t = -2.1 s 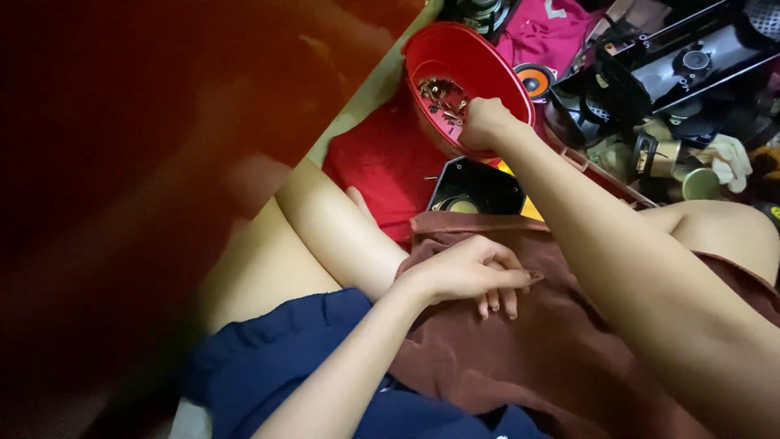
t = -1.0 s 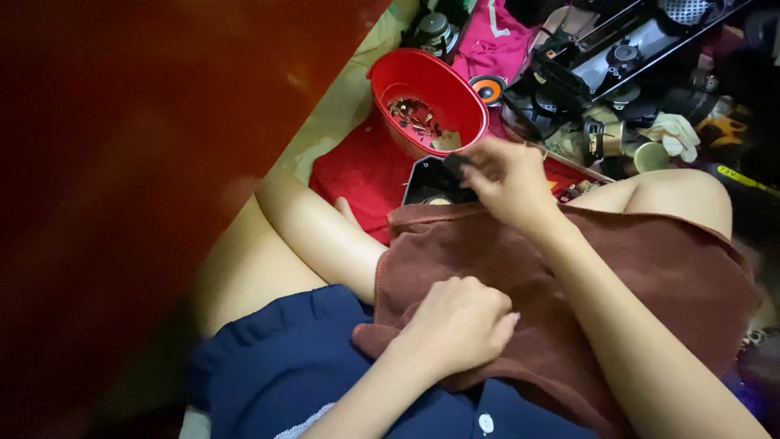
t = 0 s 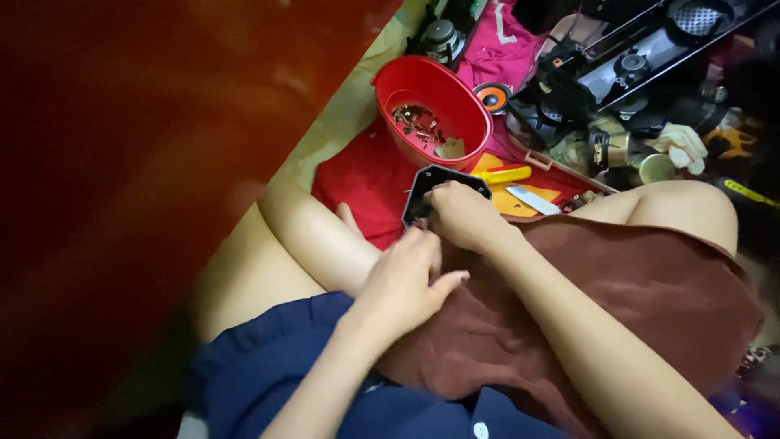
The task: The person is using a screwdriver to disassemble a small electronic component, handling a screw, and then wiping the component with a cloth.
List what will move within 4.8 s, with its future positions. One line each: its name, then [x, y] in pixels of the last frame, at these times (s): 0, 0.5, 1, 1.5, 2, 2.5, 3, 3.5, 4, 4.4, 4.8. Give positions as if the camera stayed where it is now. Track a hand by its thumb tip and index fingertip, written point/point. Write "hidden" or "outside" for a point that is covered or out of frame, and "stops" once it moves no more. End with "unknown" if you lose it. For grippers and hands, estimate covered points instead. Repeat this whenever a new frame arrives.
black octagonal speaker frame: [442, 205] [442, 205] [442, 205] [447, 206] [447, 204] [449, 202] [451, 204] stops
left hand: [459, 280]/[430, 277] [445, 342]/[428, 345] [408, 183]/[404, 177] [413, 179]/[415, 182] [414, 181]/[415, 181] [418, 179]/[420, 179] [423, 177]/[424, 181] stops

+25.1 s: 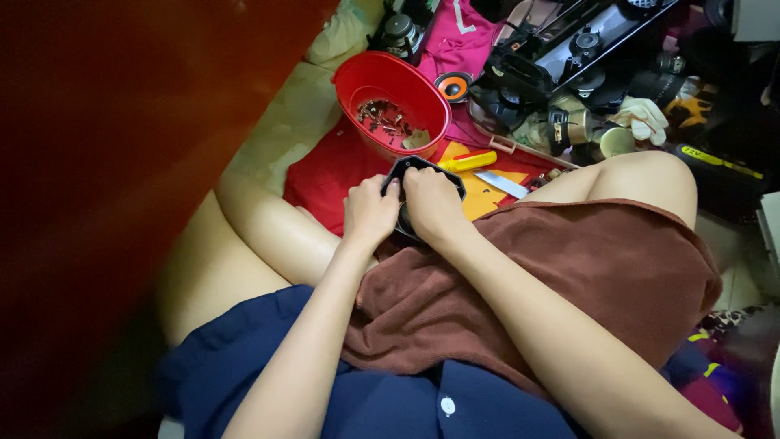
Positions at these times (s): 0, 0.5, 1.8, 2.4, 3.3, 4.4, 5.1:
black octagonal speaker frame: [423, 199] [394, 186] [424, 197] [429, 197] stops
left hand: [396, 181]/[395, 187] [368, 205]/[356, 198] [419, 246]/[382, 180] [440, 251]/[391, 175] [439, 248]/[394, 170] stops
right hand: [421, 187]/[415, 186] [434, 132]/[425, 133] [419, 193]/[417, 187] stops

